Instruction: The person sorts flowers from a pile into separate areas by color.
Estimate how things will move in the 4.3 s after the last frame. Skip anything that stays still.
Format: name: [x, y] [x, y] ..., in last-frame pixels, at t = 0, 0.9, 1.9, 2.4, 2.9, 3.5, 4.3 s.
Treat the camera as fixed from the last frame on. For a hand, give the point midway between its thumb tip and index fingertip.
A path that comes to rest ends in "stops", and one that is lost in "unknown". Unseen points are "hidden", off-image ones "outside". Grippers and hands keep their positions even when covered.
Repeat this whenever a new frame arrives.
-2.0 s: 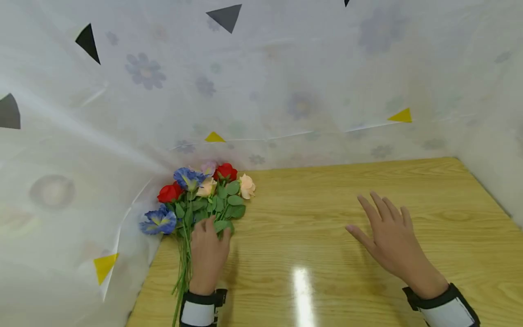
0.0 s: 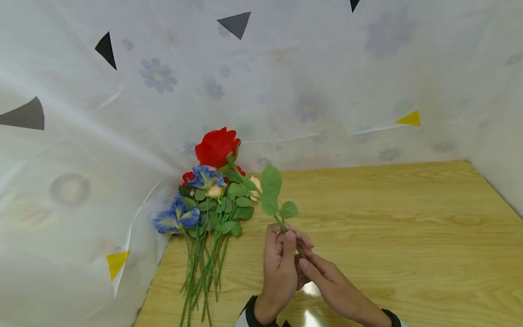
open red rose: [249, 186] [411, 154] [452, 184] [473, 199] stops
blue iris: [206, 183] [206, 183] [199, 172] [206, 164] [242, 159] [312, 149] [371, 130]
left hand: [294, 233] [217, 252] [207, 241] [217, 238] [255, 237] [325, 241] [216, 243]
right hand: [299, 259] [427, 233] unknown

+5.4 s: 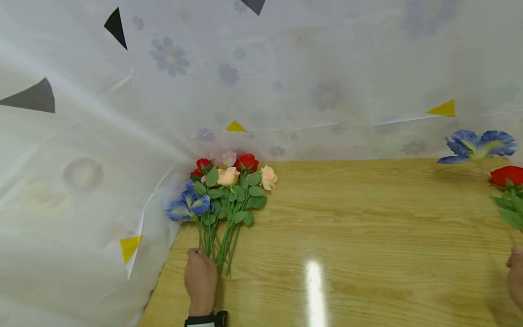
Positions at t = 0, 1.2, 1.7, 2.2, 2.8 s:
blue iris: [480, 159] hidden [451, 177] stops
red rosebud with pointed leaves: [202, 180] [188, 163] [197, 149] [261, 137] [303, 160]
left hand: [202, 251] [201, 240] [224, 231] [294, 227] [344, 253]

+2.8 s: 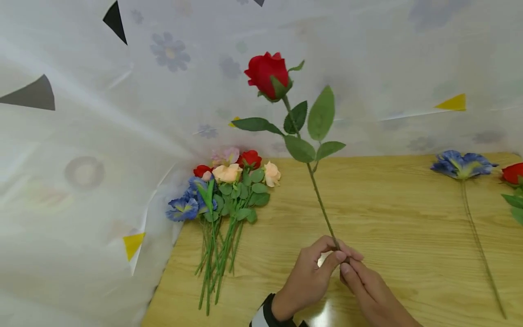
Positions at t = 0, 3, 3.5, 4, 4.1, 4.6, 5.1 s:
peach rose: [226, 189] [216, 190] [216, 184] [239, 179] [245, 180] [305, 187] [315, 196]
left hand: [348, 254] [223, 244] [231, 243] [251, 239] [257, 238] [311, 246] [335, 257]

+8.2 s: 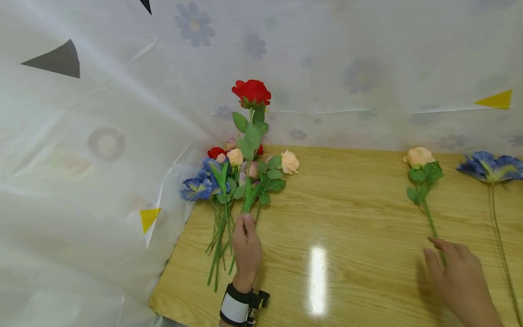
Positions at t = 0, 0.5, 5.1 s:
large red rose: [250, 147] [304, 147] hidden
peach rose with broad leaves: [275, 181] [275, 181] [359, 161]
left hand: [256, 221] [292, 229] [340, 250]
right hand: [431, 245] [373, 244] [374, 254]

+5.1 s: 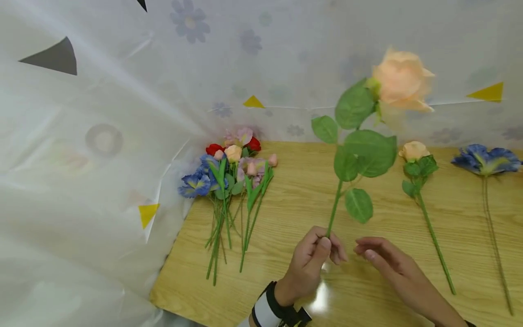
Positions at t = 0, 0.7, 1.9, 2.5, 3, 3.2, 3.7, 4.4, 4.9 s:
peach rose with broad leaves: [353, 154] [350, 159] [448, 159] [425, 178] [413, 183] stops
pink tulip: [262, 193] [262, 193] [262, 193] [265, 191] [265, 188] [263, 182] [273, 163] [368, 185] [398, 181]
left hand: [334, 242] [358, 255] [258, 231] [254, 238] [254, 226] [256, 224] [274, 218] [361, 259] [280, 229]
right hand: [368, 246] [347, 272] [470, 246] [459, 249] [449, 250] [447, 247] [403, 233] [361, 230] [405, 220]

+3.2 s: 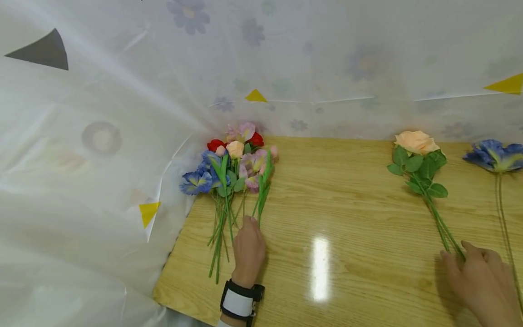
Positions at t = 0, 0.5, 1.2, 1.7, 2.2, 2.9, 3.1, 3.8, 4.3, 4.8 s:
pink tulip: [265, 183] [275, 164] [377, 188] [408, 182] [398, 200] [385, 212] stops
pink tulip: [261, 203] [261, 203] [261, 203] [261, 203] [263, 211] [261, 209] [265, 203] [324, 220] [343, 204] [406, 189]
left hand: [258, 223] [277, 218] [367, 262] [283, 229] [265, 232] [269, 228] [275, 229] [339, 247] [326, 232] [242, 217]
right hand: [457, 248] [412, 234] [367, 232] [414, 222] [412, 227] [395, 240] [380, 239] [339, 253] [359, 253] [407, 236]

